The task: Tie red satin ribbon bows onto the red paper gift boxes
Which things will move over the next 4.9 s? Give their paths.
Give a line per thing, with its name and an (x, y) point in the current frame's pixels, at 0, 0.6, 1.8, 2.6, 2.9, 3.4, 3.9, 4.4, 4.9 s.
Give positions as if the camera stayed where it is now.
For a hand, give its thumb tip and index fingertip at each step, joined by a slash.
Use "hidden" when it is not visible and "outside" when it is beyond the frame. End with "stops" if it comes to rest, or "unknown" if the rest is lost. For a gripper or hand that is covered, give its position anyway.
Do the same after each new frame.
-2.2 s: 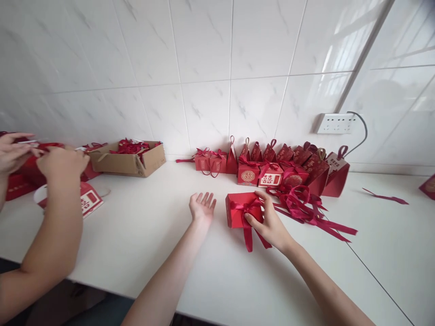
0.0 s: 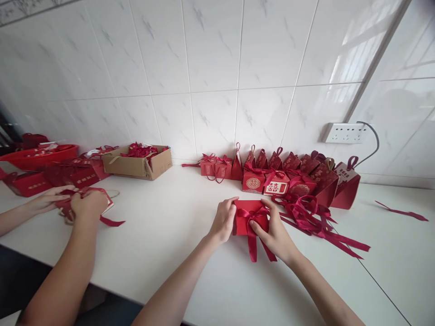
left hand: (234, 205)/(238, 199) (236, 207)/(234, 201) (247, 217)/(239, 199) (239, 209)/(238, 214) (236, 209)/(236, 212) (235, 208)/(236, 210) (239, 209)/(234, 203) (248, 215)/(237, 197) (250, 215)/(238, 196)
right hand: (252, 220)/(260, 203) (253, 220)/(261, 202) (252, 221)/(261, 203) (259, 212)/(267, 221) (263, 209)/(269, 219) (270, 206)/(275, 211) (238, 241)/(243, 257) (245, 253)/(252, 263) (258, 221)/(270, 241)

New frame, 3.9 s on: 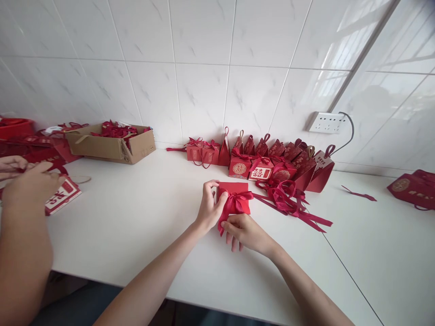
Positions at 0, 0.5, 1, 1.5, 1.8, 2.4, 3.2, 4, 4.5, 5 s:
red gift box with gold emblem and bow: (234, 199) (233, 200) (234, 199) (236, 201) (235, 199) (235, 203) (234, 209) (234, 210) (235, 210) (231, 213)
left hand: (224, 193)/(219, 187) (233, 198)/(223, 182) (234, 199)/(223, 181) (233, 203)/(224, 179) (224, 208)/(227, 179) (215, 183)/(220, 180) (210, 187)/(209, 196) (198, 184)/(202, 190) (227, 199)/(221, 203) (222, 194)/(212, 202)
right hand: (221, 223)/(226, 237) (227, 233)/(233, 242) (241, 204)/(251, 221) (245, 193)/(253, 204) (246, 193)/(252, 204) (248, 193)/(255, 203) (244, 195)/(252, 206) (244, 196)/(252, 208) (243, 197)/(251, 208) (241, 197)/(248, 207)

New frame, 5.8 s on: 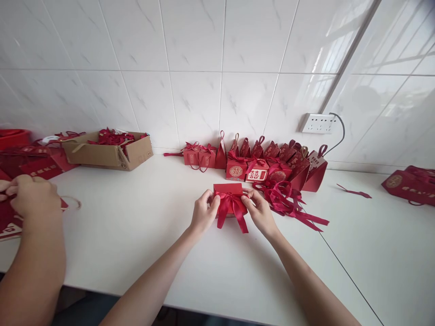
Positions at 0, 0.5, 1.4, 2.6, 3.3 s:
red gift box with gold emblem and bow: (229, 201) (229, 200) (231, 204) (235, 196) (266, 213)
left hand: (219, 194)/(211, 205) (216, 195)/(209, 206) (217, 195)/(212, 205) (211, 190)/(210, 194) (213, 191)/(211, 196)
right hand: (243, 194)/(248, 202) (243, 194)/(247, 203) (234, 222)/(241, 183) (234, 210)/(255, 175) (294, 207)/(255, 216)

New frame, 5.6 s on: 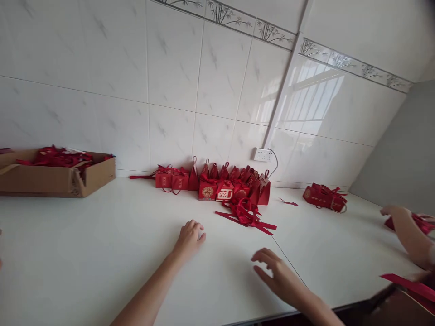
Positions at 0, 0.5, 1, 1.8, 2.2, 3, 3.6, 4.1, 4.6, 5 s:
red gift box with rope handles: (180, 181) (180, 181) (180, 181) (188, 247) (181, 245) (207, 223) (208, 233) (211, 238) (206, 239) (206, 239)
red satin ribbon: (180, 171) (180, 171) (180, 171) (188, 232) (182, 224) (208, 209) (211, 218) (213, 221) (210, 216) (209, 216)
left hand: (202, 234)/(203, 234) (188, 204)/(182, 197) (189, 200)/(185, 200) (196, 268)/(203, 239) (173, 206)/(167, 201) (192, 211)/(190, 207) (189, 210)/(192, 207) (211, 240)/(202, 228) (154, 206)/(152, 214) (150, 193)/(156, 195)
right hand: (260, 266)/(254, 265) (220, 275)/(217, 267) (211, 275)/(213, 266) (224, 270)/(218, 263) (217, 270)/(216, 253) (222, 215)/(220, 209) (225, 216)/(225, 207) (225, 229)/(242, 244) (266, 200)/(274, 215) (264, 193)/(257, 197)

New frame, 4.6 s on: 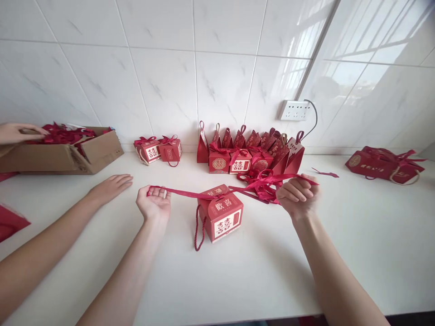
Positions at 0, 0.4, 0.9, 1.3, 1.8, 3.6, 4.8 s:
red gift box with rope handles: (221, 215) (221, 215) (221, 215) (221, 215) (212, 242) (236, 255) (227, 247)
red satin ribbon: (217, 195) (216, 197) (214, 160) (207, 237) (220, 252) (227, 293) (227, 267)
left hand: (151, 184)/(151, 193) (136, 171)/(146, 172) (204, 138)/(215, 127) (182, 179)/(181, 190) (209, 236)/(213, 246) (216, 237)/(219, 239) (211, 242)/(215, 244)
right hand: (298, 174)/(308, 195) (297, 164)/(284, 171) (244, 116)/(217, 123) (283, 161)/(273, 171) (222, 233)/(218, 243) outside (282, 280)/(283, 290)

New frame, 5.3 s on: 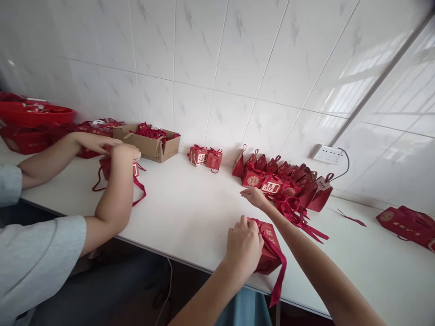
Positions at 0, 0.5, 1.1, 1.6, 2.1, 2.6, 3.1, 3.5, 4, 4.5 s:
red satin ribbon: (273, 247) (274, 245) (272, 244) (270, 239) (267, 232) (271, 236) (272, 231) (275, 222) (257, 218) (254, 220)
left hand: (256, 234)/(256, 232) (257, 234)/(258, 234) (258, 238)/(259, 235) (259, 240)/(260, 237) (256, 232)/(259, 234) (254, 228)/(255, 228) (248, 217)/(250, 217) (253, 203)/(251, 204) (199, 190)/(203, 192) (189, 186)/(197, 189)
right hand: (240, 192)/(242, 195) (248, 198)/(247, 201) (232, 194)/(234, 197) (241, 190)/(244, 194) (272, 238)/(266, 233) (269, 235)/(268, 238) (274, 234)/(282, 245) (286, 227)/(282, 236) (276, 226)/(275, 234) (287, 217)/(292, 226)

